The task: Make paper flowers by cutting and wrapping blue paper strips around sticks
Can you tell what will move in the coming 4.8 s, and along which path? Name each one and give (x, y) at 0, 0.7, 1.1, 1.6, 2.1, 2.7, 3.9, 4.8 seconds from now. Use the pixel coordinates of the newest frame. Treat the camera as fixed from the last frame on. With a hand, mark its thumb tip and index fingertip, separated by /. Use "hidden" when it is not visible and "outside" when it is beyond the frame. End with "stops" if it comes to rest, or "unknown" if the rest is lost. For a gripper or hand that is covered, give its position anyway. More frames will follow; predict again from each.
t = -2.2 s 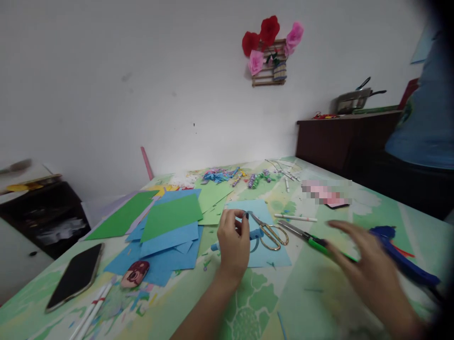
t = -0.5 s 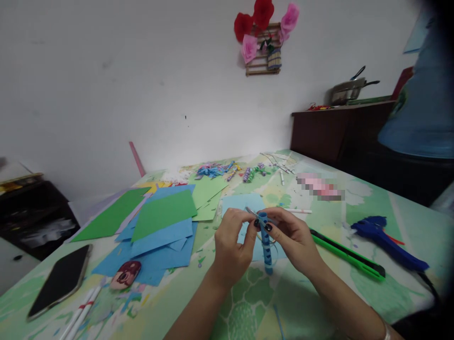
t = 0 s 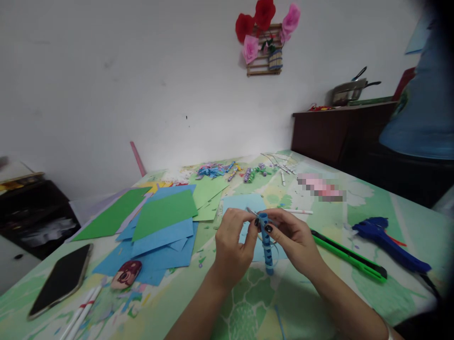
blue paper tube with spiral strip: (267, 244) (267, 244) (266, 244) (273, 258) (274, 261) (275, 262) (274, 258) (267, 249)
left hand: (254, 224)/(259, 223) (254, 226)/(259, 224) (253, 226)/(261, 223) (250, 216)/(255, 215) (257, 221)/(260, 214) (259, 221)/(260, 217) (261, 224)/(253, 216) (241, 209)/(240, 212)
right hand: (267, 227)/(262, 215) (267, 227)/(264, 219) (267, 228)/(262, 220) (272, 220)/(267, 210) (269, 226)/(265, 217) (270, 227)/(268, 218) (268, 225)/(267, 219) (270, 211)/(267, 203)

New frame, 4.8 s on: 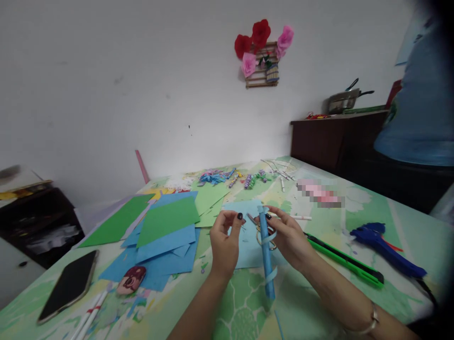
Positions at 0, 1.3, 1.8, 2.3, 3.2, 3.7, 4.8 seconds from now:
blue paper tube with spiral strip: (266, 253) (245, 203) stops
small light blue paper piece: hidden hidden hidden (232, 220) (248, 217) (243, 217) (242, 212)

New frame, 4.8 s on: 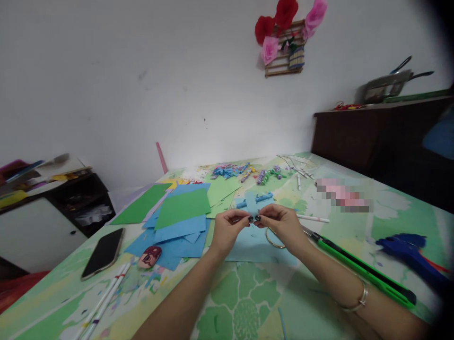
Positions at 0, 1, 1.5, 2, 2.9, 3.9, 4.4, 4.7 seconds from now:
gold-handled scissors: (274, 233) (274, 233) (274, 233) (274, 233) (274, 233) (274, 233) (271, 227) (270, 223)
small light blue paper piece: (252, 207) (253, 206) (247, 208) (249, 208) (251, 207) (253, 206) (242, 199) (240, 199)
left hand: (252, 217)/(251, 215) (249, 211)/(245, 210) (250, 212)/(248, 217) (252, 214)/(251, 217) (257, 222)/(250, 218) (258, 221)/(253, 222) (246, 211)/(244, 211) (242, 214)/(240, 205)
right hand: (258, 216)/(259, 215) (258, 219)/(262, 213) (257, 221)/(258, 218) (257, 221)/(259, 220) (257, 220)/(263, 216) (256, 223)/(265, 216) (276, 235)/(275, 225) (276, 231)/(276, 221)

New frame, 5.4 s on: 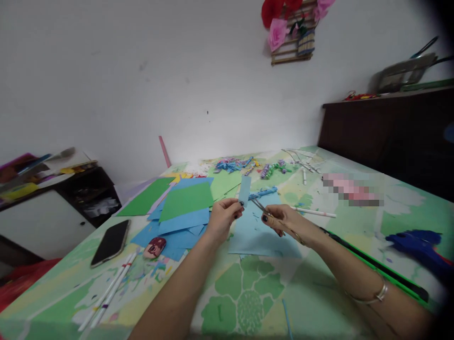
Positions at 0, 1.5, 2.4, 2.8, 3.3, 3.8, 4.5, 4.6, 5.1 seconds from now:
small light blue paper piece: (245, 191) (254, 197) (254, 197) (252, 205) (255, 213) (259, 212) (253, 210) stops
left hand: (243, 204)/(243, 206) (253, 211)/(253, 212) (254, 213)/(252, 214) (253, 213)/(252, 215) (253, 210)/(255, 216) (261, 219)/(264, 209) (252, 208)/(248, 209) stops
right hand: (262, 220)/(268, 225) (260, 225)/(262, 229) (261, 229)/(267, 233) (262, 229)/(266, 233) (261, 215)/(261, 214) (264, 215)/(272, 221) (260, 215)/(269, 223) (260, 219)/(268, 225) (257, 224)/(269, 230)

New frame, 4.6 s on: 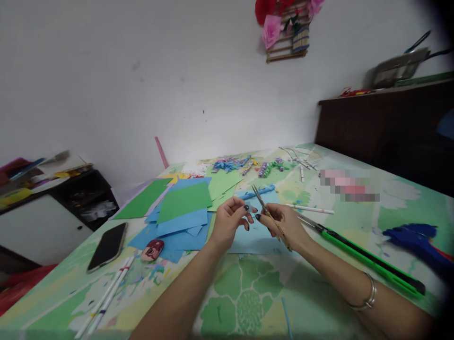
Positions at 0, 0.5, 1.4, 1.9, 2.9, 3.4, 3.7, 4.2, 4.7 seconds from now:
gold-handled scissors: (270, 215) (262, 220) (262, 219) (262, 219) (268, 217) (275, 211) (272, 212) (279, 208) (279, 207)
small light blue paper piece: (250, 210) (247, 209) (247, 209) (246, 208) (255, 214) (257, 213) (255, 257) stops
left hand: (249, 207)/(246, 208) (249, 206)/(246, 208) (249, 207)/(246, 208) (246, 205)/(244, 207) (254, 213)/(256, 213) (257, 214)/(263, 210) (262, 220)/(264, 213) (259, 269)/(261, 263) (252, 258)/(260, 261)
right hand: (259, 218)/(267, 224) (256, 223)/(268, 229) (259, 222)/(268, 229) (259, 221)/(266, 230) (259, 217)/(258, 216) (263, 212)/(262, 214) (262, 213)/(261, 218) (269, 205)/(268, 207) (268, 205)/(267, 207)

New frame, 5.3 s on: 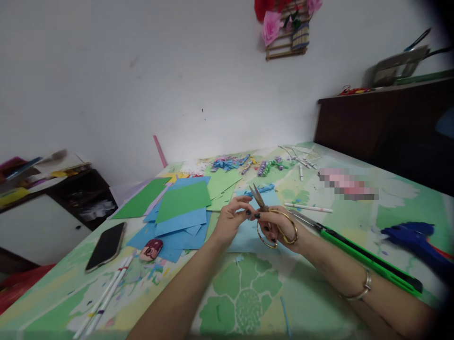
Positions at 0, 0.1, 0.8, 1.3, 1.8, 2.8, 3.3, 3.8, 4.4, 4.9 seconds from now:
small light blue paper piece: (253, 213) (254, 213) (249, 206) (255, 209) (251, 207) (251, 207) (248, 204) stops
left hand: (252, 210)/(254, 214) (253, 212)/(254, 214) (249, 203)/(253, 216) (254, 210)/(256, 211) (250, 206)/(250, 205) (252, 207)/(251, 206) (249, 205)/(249, 204) (247, 204)/(247, 203) (245, 203)/(244, 202) (248, 206)/(247, 203)
right hand: (257, 215)/(254, 218) (256, 215)/(254, 215) (261, 215)/(259, 214) (261, 214)/(258, 211) (254, 217)/(266, 223) stops

